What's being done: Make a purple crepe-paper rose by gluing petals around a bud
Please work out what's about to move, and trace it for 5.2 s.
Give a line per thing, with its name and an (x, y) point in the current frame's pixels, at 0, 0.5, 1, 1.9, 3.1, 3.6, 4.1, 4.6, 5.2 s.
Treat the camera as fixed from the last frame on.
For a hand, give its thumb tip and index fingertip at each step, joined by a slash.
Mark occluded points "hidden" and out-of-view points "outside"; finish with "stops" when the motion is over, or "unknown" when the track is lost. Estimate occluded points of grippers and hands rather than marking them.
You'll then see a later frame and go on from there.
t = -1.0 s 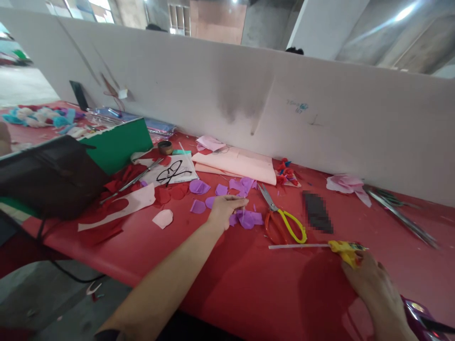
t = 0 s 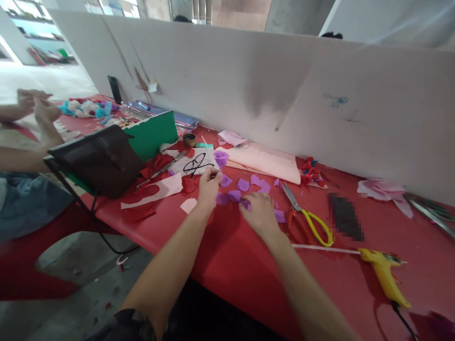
purple crepe-paper rose: (221, 158) (213, 160) (201, 162) (251, 184) (211, 157) (260, 180) (262, 174) (266, 205) (282, 212)
purple crepe-paper petal: hidden hidden hidden hidden hidden (273, 201) (308, 229) (284, 253) (286, 250)
left hand: (222, 174)/(219, 177) (225, 172)/(221, 176) (224, 170)/(221, 169) (257, 193)/(253, 192) (230, 166)/(224, 168) (272, 198)/(266, 198) (272, 199)/(277, 197) (276, 231)/(276, 229) (288, 241)/(288, 236)
right hand: (242, 204)/(240, 203) (250, 192)/(246, 191) (257, 186)/(254, 188) (267, 203)/(269, 196) (259, 195)/(257, 194) (281, 199)/(276, 202) (314, 233)/(310, 231) (292, 253)/(289, 253) (299, 247)/(291, 248)

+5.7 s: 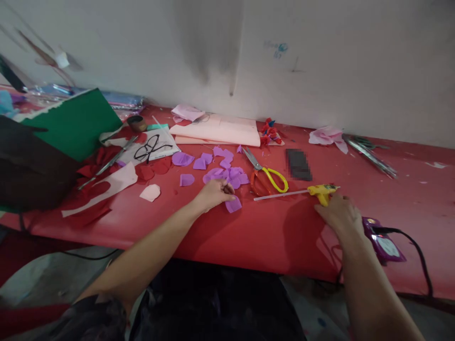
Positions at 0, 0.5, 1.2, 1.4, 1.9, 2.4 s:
yellow hot glue gun: (323, 193) (321, 210) (259, 221) (257, 221) (258, 223) (264, 221)
right hand: (317, 205)/(327, 197) (302, 212)/(300, 213) (253, 232)/(261, 245) (252, 233)/(265, 249) (254, 235)/(267, 249) (257, 232)/(270, 247)

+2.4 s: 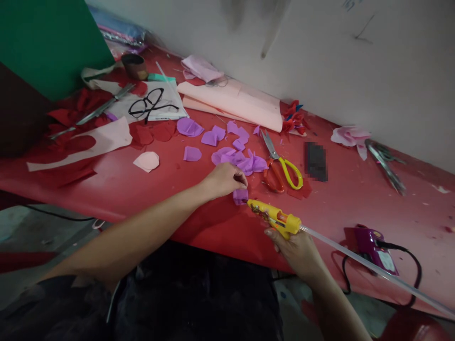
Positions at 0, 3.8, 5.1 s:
purple crepe-paper rose: (239, 160) (240, 160) (262, 138)
yellow hot glue gun: (277, 218) (279, 222) (340, 199)
purple crepe-paper petal: (240, 195) (242, 194) (257, 167)
left hand: (240, 187)/(246, 188) (241, 185)/(246, 186) (259, 161)/(257, 158)
right hand: (266, 228)/(276, 245) (270, 230)/(273, 231) (269, 163)/(260, 161)

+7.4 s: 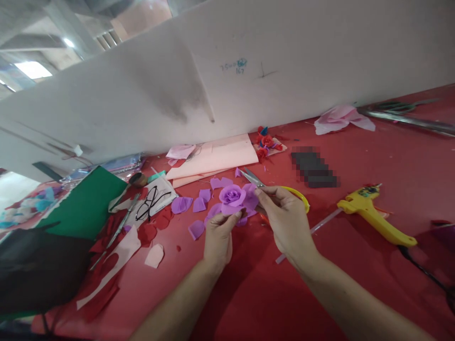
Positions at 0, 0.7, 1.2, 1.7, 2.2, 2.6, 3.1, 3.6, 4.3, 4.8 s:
right hand: (257, 191)/(255, 192) (255, 192)/(253, 194) (256, 191)/(253, 190) (253, 194)/(253, 195) (256, 192)/(255, 194) (240, 205)/(240, 202) (236, 211)/(240, 203) (234, 214)/(239, 203) (240, 214)/(248, 204) (239, 213)/(244, 213)

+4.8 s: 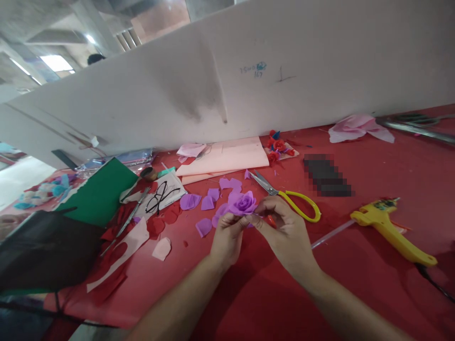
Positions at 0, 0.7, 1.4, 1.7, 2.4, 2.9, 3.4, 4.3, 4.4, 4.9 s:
purple crepe-paper rose: (242, 204) (241, 209) (258, 209) (252, 205) (254, 216) (254, 202) (247, 207) (253, 220) (253, 220) (246, 218)
left hand: (253, 219)/(247, 219) (246, 220)/(246, 216) (233, 213)/(230, 204) (242, 220)/(233, 207) (234, 222)/(234, 217) (241, 215)/(244, 208) (249, 220)/(251, 211) (254, 230)/(257, 217) (254, 231)/(256, 220) (251, 229)/(252, 209)
right hand: (251, 215)/(257, 214) (242, 226)/(243, 209) (249, 220)/(253, 207) (247, 218)/(249, 209) (244, 230)/(251, 216) (250, 215)/(254, 203) (250, 221)/(249, 209) (268, 199)/(268, 211) (268, 199)/(268, 212) (263, 206)/(262, 199)

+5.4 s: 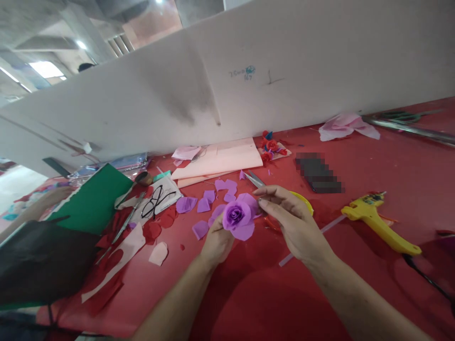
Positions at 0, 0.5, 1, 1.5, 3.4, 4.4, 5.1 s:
purple crepe-paper rose: (240, 217) (226, 198) (226, 193) (237, 208) (232, 197) (235, 199) (236, 199)
yellow hot glue gun: (367, 210) (367, 210) (367, 210) (367, 210) hidden (285, 224) (291, 227)
left hand: (243, 226)/(242, 211) (235, 212)/(235, 214) (235, 209)/(235, 211) (244, 217)/(245, 209) (234, 209)/(233, 215) (237, 210)/(235, 219) (236, 211)/(235, 219)
right hand: (261, 199)/(256, 195) (256, 201)/(252, 201) (248, 205)/(247, 208) (249, 207)/(246, 207) unknown

